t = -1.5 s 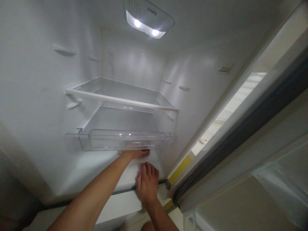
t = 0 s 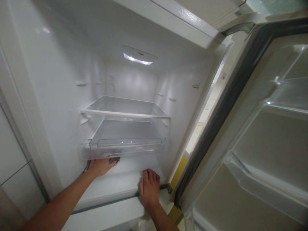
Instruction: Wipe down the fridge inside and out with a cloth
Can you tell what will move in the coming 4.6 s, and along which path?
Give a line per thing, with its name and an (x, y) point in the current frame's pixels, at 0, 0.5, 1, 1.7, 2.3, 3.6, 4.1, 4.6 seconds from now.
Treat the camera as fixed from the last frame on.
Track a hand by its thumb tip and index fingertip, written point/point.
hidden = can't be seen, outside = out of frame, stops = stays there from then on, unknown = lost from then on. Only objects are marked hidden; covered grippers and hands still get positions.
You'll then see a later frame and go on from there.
brown patterned cloth: (103, 161) (120, 161) (137, 160) (129, 176) (131, 173) (149, 160) (109, 160) (109, 160)
right hand: (144, 179)/(142, 173) (143, 181)/(142, 172) (144, 181)/(142, 175) (145, 179)/(144, 174) (142, 179)/(143, 168) (142, 179)/(141, 172) (143, 179)/(144, 166) (143, 178)/(143, 167)

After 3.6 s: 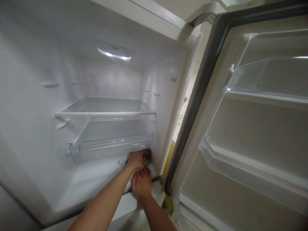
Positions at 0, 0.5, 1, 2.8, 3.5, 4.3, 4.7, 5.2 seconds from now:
brown patterned cloth: (141, 157) (98, 163) (99, 163) hidden (107, 184) (124, 181) (101, 185) (145, 176)
left hand: (148, 159)/(145, 153) (111, 155)/(108, 153) (107, 163)/(107, 161) unknown
right hand: (134, 176)/(133, 169) (135, 176)/(135, 163) (135, 175)/(135, 164) (136, 177)/(134, 168) (137, 175)/(136, 165) (137, 189)/(138, 175) (78, 213)/(89, 182) (146, 188)/(145, 174)

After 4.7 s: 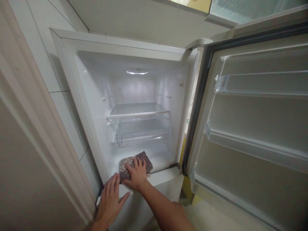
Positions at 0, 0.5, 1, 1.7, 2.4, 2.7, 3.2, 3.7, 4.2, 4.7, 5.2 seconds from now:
brown patterned cloth: (135, 166) (165, 162) (172, 148) (182, 125) (189, 68) (185, 67) (81, 36) (94, 128) (70, 54) (88, 110) (99, 143)
left hand: (127, 191)/(122, 174) (129, 194)/(122, 172) (129, 192)/(123, 173) (128, 192)/(122, 173) (128, 191)/(122, 173) (125, 188)/(122, 173) (128, 192)/(122, 173) (128, 193)/(124, 174) (128, 194)/(125, 175) (126, 196)/(123, 186) (126, 197)/(123, 187)
right hand: (124, 181)/(127, 163) (167, 170)/(165, 160) unknown

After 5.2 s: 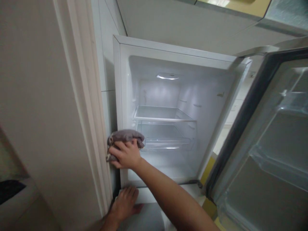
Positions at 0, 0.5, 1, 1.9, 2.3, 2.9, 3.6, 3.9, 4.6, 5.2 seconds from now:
brown patterned cloth: (125, 143) (134, 177) (167, 178) (170, 178) (182, 178) (161, 176) (146, 173) (156, 175) (155, 176) (147, 162)
right hand: (111, 161)/(110, 150) (130, 191)/(125, 186) (163, 197)/(160, 187) (161, 191)/(160, 185) (178, 194)/(174, 184) (159, 195)/(155, 187) (142, 192)/(138, 184) (155, 190)/(150, 179) (148, 193)/(147, 178) unknown

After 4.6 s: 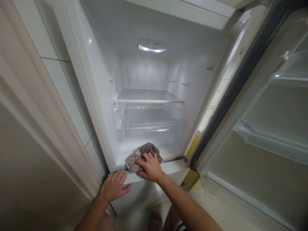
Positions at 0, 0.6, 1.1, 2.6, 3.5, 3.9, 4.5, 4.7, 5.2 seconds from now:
brown patterned cloth: (143, 158) (136, 146) (131, 139) (135, 144) (154, 140) (147, 143) (137, 145) (133, 147) (147, 179)
left hand: (129, 181)/(126, 175) (132, 184)/(127, 175) (131, 185)/(127, 175) (128, 187)/(130, 172) (129, 185)/(130, 172) (131, 190)/(131, 174) (131, 189)/(131, 173) (130, 186)/(130, 172) (136, 175)/(135, 170)

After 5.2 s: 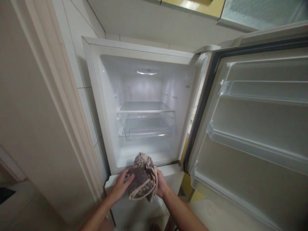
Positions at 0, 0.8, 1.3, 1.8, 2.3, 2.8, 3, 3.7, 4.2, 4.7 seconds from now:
brown patterned cloth: (143, 178) (152, 194) (138, 185) (118, 146) (114, 140) (93, 38) (150, 46) (141, 39) (180, 47) (185, 60)
left hand: (133, 175)/(133, 172) (140, 187)/(140, 184) (140, 185)/(139, 183) (121, 150)/(114, 138) (117, 142)/(110, 132) (109, 42)/(76, 23) (160, 55)/(160, 29) (155, 50)/(151, 20) (190, 53)/(195, 44) (196, 69)/(200, 61)
right hand: (147, 167)/(139, 166) (162, 176)/(159, 171) (142, 190)/(138, 177) (152, 169)/(149, 164) stops

